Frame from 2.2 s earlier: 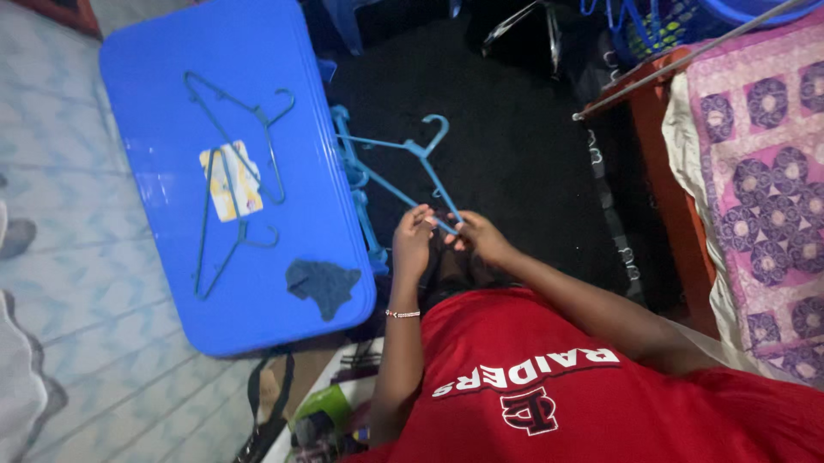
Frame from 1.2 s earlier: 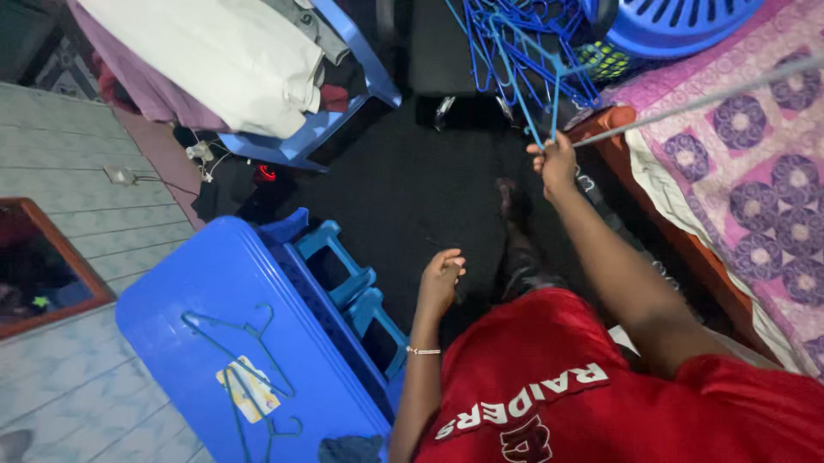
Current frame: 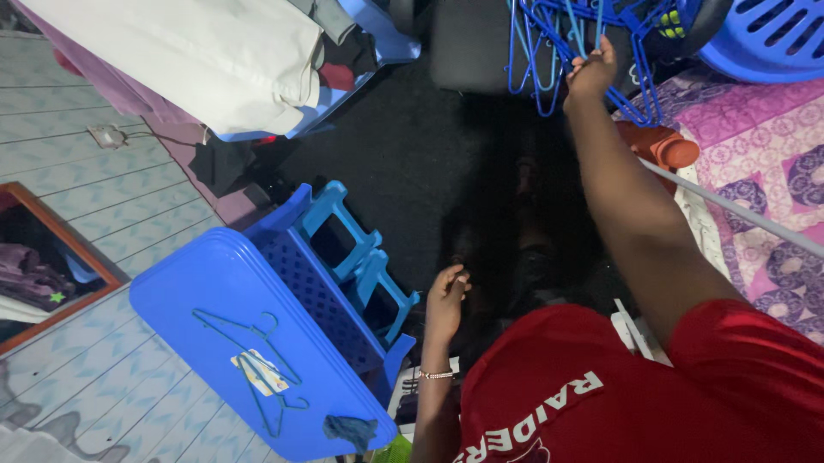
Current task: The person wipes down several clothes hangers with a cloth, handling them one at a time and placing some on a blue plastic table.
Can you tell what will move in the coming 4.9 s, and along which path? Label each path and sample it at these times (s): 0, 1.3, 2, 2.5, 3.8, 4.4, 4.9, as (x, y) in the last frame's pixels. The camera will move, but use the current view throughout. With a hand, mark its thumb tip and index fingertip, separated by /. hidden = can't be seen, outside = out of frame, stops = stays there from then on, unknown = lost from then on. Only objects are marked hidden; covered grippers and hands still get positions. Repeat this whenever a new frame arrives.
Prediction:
light blue plastic hanger: (579, 18) (549, 13) hidden hidden hidden hidden hidden
light blue plastic hanger: (265, 397) (265, 397) (265, 397) (265, 397) (333, 389) (369, 381) (384, 371)
blue wiping cloth: (350, 431) (350, 431) (350, 431) (398, 396) (452, 359) (438, 387) (435, 363)
left hand: (463, 278)/(462, 267) (459, 288)/(462, 276) (399, 376)/(399, 367) (406, 401)/(394, 410) (358, 390)/(341, 388) (323, 461)/(320, 454) (410, 424)/(403, 408)
right hand: (596, 45)/(603, 27) (511, 242)/(507, 242) (458, 331)/(452, 326) (456, 361)/(454, 357) (443, 349)/(440, 350) (431, 391)/(427, 381) (442, 394)/(432, 372)

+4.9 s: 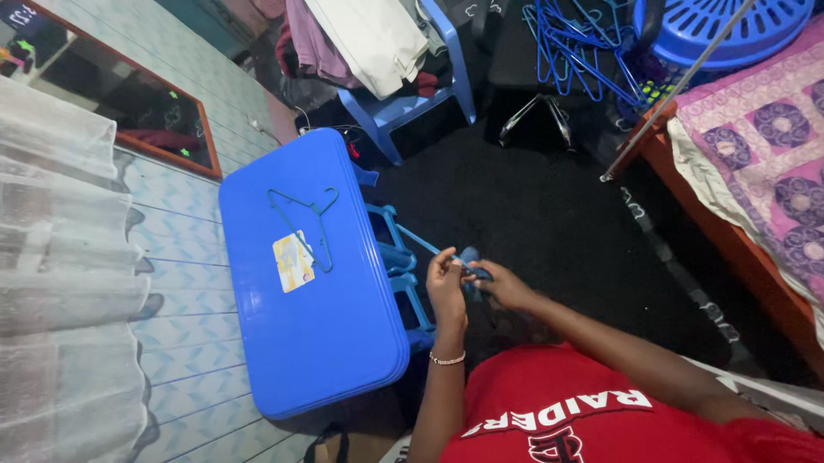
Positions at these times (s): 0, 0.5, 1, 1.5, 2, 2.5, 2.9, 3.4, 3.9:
light blue plastic hanger: (431, 251) (484, 330) (470, 350) (480, 370) (470, 358) (448, 339) (450, 336) (510, 359) (518, 347)
blue wiping cloth: (471, 270) (503, 291) (494, 296) (488, 339) (496, 326) (520, 292) (519, 277) (521, 281) (541, 258)
left hand: (458, 261)/(454, 250) (476, 298)/(468, 309) (460, 305)/(453, 313) (478, 324)/(467, 327) (453, 319)/(444, 324) (420, 306)/(413, 312) (450, 302)/(447, 288) (499, 297)/(495, 292) (498, 287)/(495, 287)
right hand: (477, 285)/(470, 269) (514, 296)/(506, 294) (500, 309)/(497, 311) (506, 321)/(492, 307) (505, 326)/(506, 315) (529, 303)/(523, 288) (526, 284)/(521, 269) (525, 271)/(515, 256) (541, 244)/(536, 229)

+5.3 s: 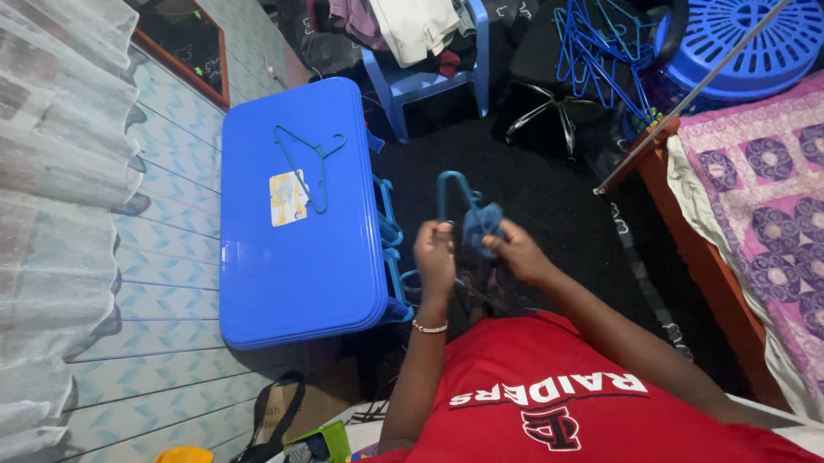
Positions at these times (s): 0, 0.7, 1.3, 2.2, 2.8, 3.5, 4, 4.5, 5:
light blue plastic hanger: (455, 238) (429, 246) (453, 261) (465, 242) (466, 253) (480, 231) (461, 239) (455, 243) (441, 246)
blue wiping cloth: (482, 229) (489, 239) (526, 206) (482, 231) (485, 249) (502, 234) (483, 249) (497, 228) (484, 237)
left hand: (445, 224)/(450, 230) (454, 244)/(454, 230) (464, 259)/(459, 259) (457, 239)/(458, 237) (451, 246)/(445, 226) (461, 245)/(462, 242) (449, 248)/(453, 237) (479, 268)/(482, 258) (465, 262)/(465, 254)
right hand: (489, 232)/(482, 225) (492, 259)/(497, 262) (525, 216)/(526, 212) (498, 228)/(492, 215) (482, 264)/(486, 258) (507, 227)/(500, 224) (486, 254)/(485, 249) (498, 242)/(500, 232) (481, 266)/(490, 258)

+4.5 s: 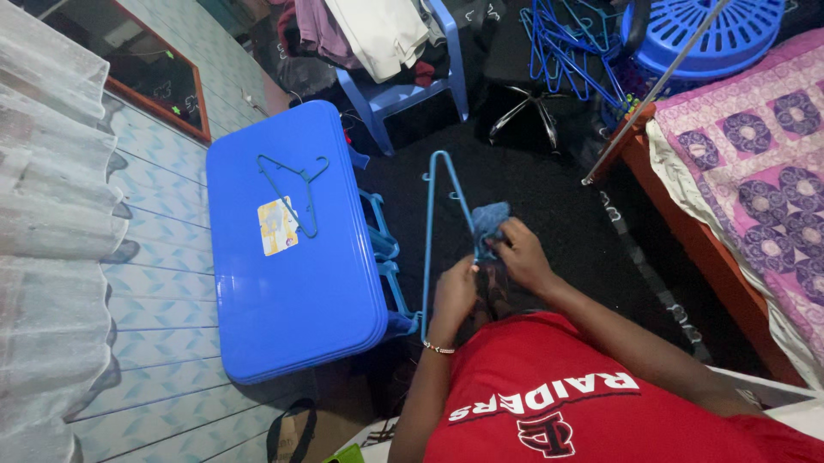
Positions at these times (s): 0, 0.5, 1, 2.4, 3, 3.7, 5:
light blue plastic hanger: (448, 244) (435, 249) (438, 260) (415, 244) (413, 248) (441, 244) (462, 241)
blue wiping cloth: (488, 226) (476, 236) (477, 249) (482, 226) (474, 260) (471, 254) (491, 248)
left hand: (474, 267)/(477, 257) (460, 263)/(459, 254) (462, 262)/(460, 252) (449, 246)/(459, 248) (449, 247)/(454, 242) (458, 258)/(461, 241) (496, 275)/(490, 243)
right hand: (491, 241)/(491, 231) (476, 266)/(484, 257) (486, 268)/(480, 266) (492, 222)/(482, 216) (474, 248)/(464, 251) (470, 260)/(465, 259) (489, 246)/(488, 245)

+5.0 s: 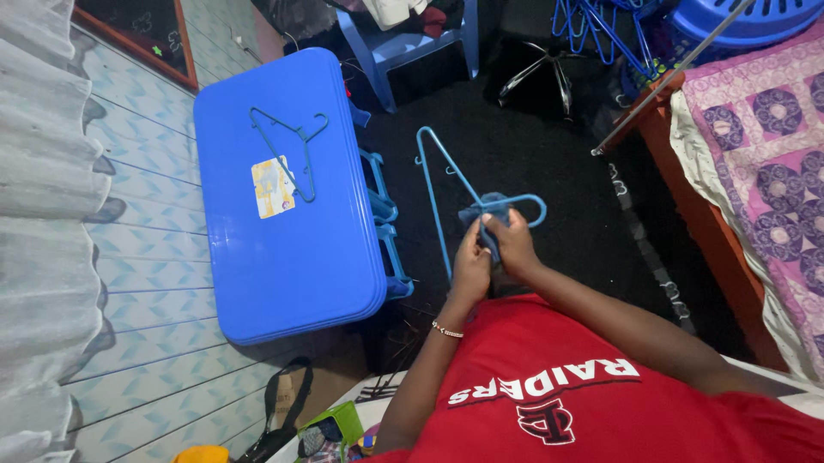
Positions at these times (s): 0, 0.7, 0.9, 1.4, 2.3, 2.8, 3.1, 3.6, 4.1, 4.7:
light blue plastic hanger: (456, 213) (442, 217) (430, 221) (333, 245) (330, 193) (357, 186) (351, 157) (510, 27) outside outside
blue wiping cloth: (485, 220) (479, 224) (475, 226) (412, 256) (288, 243) stops
left hand: (490, 249)/(485, 215) (476, 248)/(471, 232) (463, 246)/(457, 234) (355, 272)/(348, 265) (334, 193)/(334, 188) (335, 175)/(336, 171) (323, 138)/(321, 128) (422, 83)/(424, 82) (458, 66)/(458, 66) (458, 70)/(455, 70)
right hand: (484, 219)/(483, 217) (470, 227)/(472, 226) (461, 232)/(464, 231) (406, 261)/(406, 254) (379, 230)/(375, 227) (424, 172)/(425, 168) (429, 160)/(427, 172) (535, 74)/(532, 73) (574, 8)/(577, 8) outside

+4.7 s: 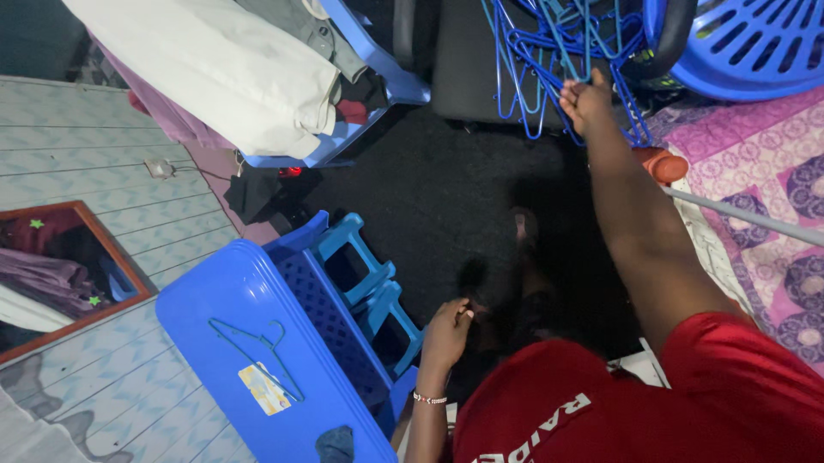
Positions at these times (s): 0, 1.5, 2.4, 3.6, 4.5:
light blue plastic hanger: (259, 354) (259, 354) (260, 380) (367, 444) (479, 458)
blue wiping cloth: (335, 445) (351, 424) (384, 395) outside (568, 414)
left hand: (469, 313)/(465, 300) (381, 418)/(363, 422) (318, 368)/(315, 366) (403, 446)/(415, 438) (437, 445)/(441, 444)
right hand: (573, 75)/(592, 56) (379, 399)/(360, 388) (411, 378)/(407, 372) (429, 457)/(417, 444) (591, 345)/(577, 329)

